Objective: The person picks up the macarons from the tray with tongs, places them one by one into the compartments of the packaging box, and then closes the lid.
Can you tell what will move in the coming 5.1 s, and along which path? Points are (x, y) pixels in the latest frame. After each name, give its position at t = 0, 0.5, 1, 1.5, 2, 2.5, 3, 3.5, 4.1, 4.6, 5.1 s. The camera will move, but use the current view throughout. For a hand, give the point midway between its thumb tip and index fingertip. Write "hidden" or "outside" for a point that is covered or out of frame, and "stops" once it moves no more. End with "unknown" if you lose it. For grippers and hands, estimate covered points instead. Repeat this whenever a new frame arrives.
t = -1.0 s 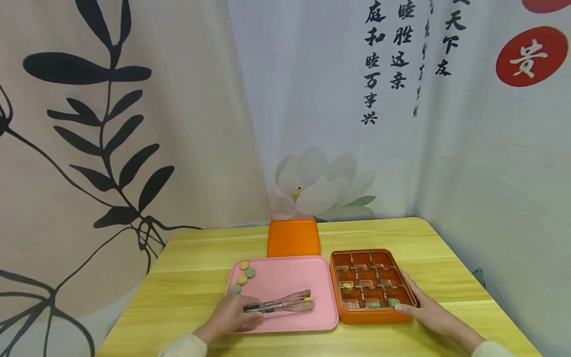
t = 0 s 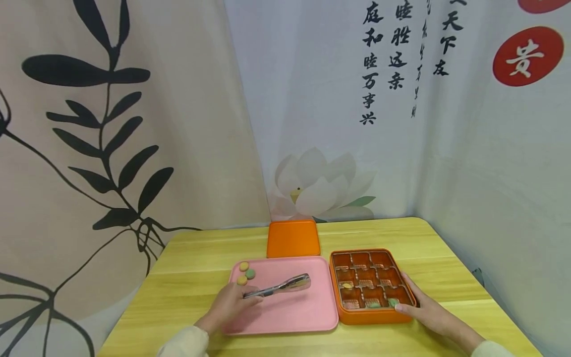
metal tongs: (277, 288) (285, 279) (302, 267) (329, 263) (340, 268) (338, 265) (318, 261) (286, 255) (241, 259) (210, 282) (204, 297)
yellow macaron: (303, 283) (310, 273) (327, 260) (353, 258) (364, 265) (366, 284) stops
left hand: (257, 298) (265, 288) (283, 277) (309, 272) (319, 278) (317, 274) (299, 268) (268, 265) (226, 269) (194, 294) (187, 309)

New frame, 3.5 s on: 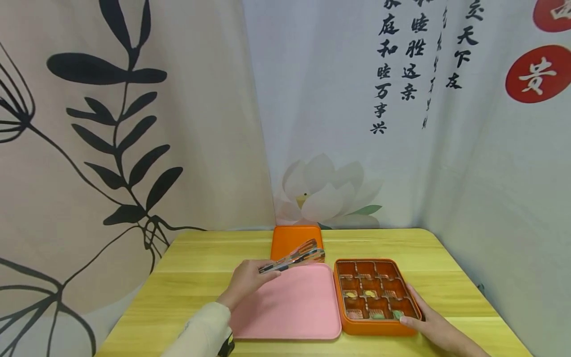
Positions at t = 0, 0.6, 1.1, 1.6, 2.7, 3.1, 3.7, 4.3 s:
metal tongs: (292, 260) (246, 262) (215, 283) (208, 298) (215, 306) (218, 305) (236, 294) (277, 280)
green macaron: (238, 293) (238, 293) (238, 293) (238, 293) (238, 293) (243, 294) (261, 283) (301, 272)
left hand: (274, 268) (231, 271) (198, 294) (191, 309) (198, 318) (201, 319) (220, 305) (257, 289)

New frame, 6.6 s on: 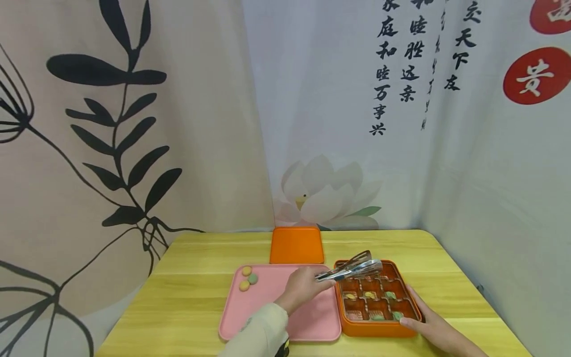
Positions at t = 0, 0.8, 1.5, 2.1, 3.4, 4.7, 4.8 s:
metal tongs: (349, 270) (295, 258) (252, 267) (218, 286) (222, 295) (225, 291) (229, 288)
yellow macaron: (244, 286) (244, 286) (244, 286) (244, 286) (244, 286) (248, 279) (252, 276)
left hand: (328, 279) (278, 270) (235, 279) (200, 296) (203, 308) (207, 305) (211, 303)

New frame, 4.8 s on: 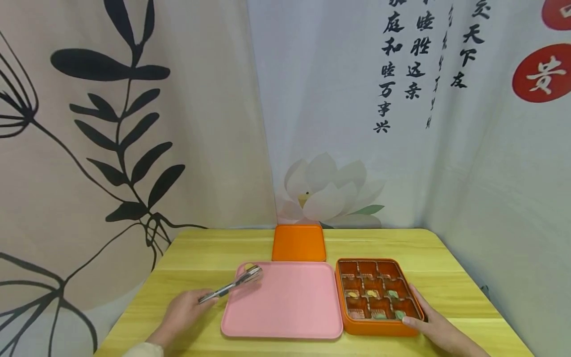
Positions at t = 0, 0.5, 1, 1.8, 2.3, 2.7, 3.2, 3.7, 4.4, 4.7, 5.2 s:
metal tongs: (231, 285) (261, 275) (299, 262) (326, 265) (320, 265) (307, 265) (288, 262) (261, 262) (226, 278) (228, 283) (232, 286)
yellow macaron: (254, 273) (284, 266) (321, 255) (350, 276) stops
left hand: (213, 300) (243, 283) (282, 270) (307, 274) (300, 274) (289, 272) (272, 270) (247, 269) (211, 289) (212, 294) (216, 297)

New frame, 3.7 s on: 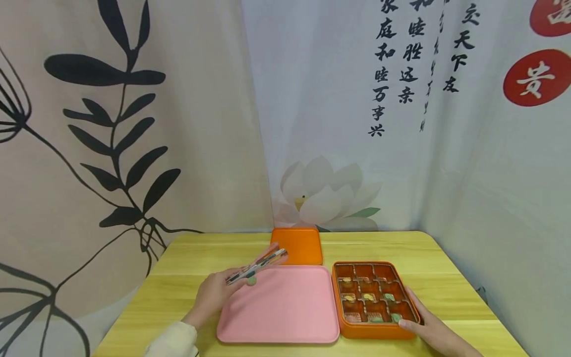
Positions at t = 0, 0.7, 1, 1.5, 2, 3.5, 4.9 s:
metal tongs: (257, 266) (222, 282) (223, 287) (228, 290) (229, 290) (293, 271) (327, 263)
green macaron: (251, 281) (251, 281) (251, 281) (251, 281) (251, 279) (315, 264) (364, 279)
left hand: (242, 274) (206, 294) (207, 299) (212, 302) (214, 304) (275, 284) (307, 275)

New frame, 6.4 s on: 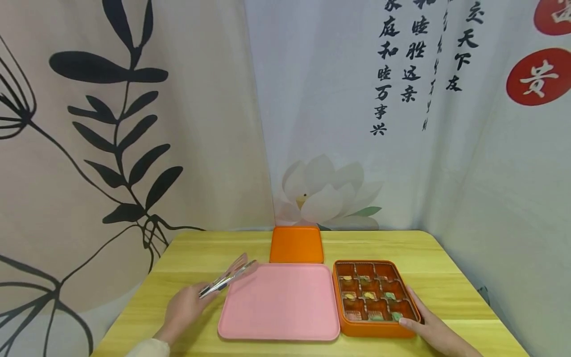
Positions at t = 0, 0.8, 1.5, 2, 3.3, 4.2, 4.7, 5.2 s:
metal tongs: (228, 278) (227, 281) (228, 282) (231, 282) (289, 268) (358, 262) (368, 264) (358, 259)
yellow macaron: (246, 270) (246, 270) (246, 269) (249, 269) (308, 259) (379, 255) (385, 277) (385, 277)
left hand: (212, 290) (209, 294) (211, 296) (215, 295) (271, 281) (336, 275) (348, 276) (337, 271)

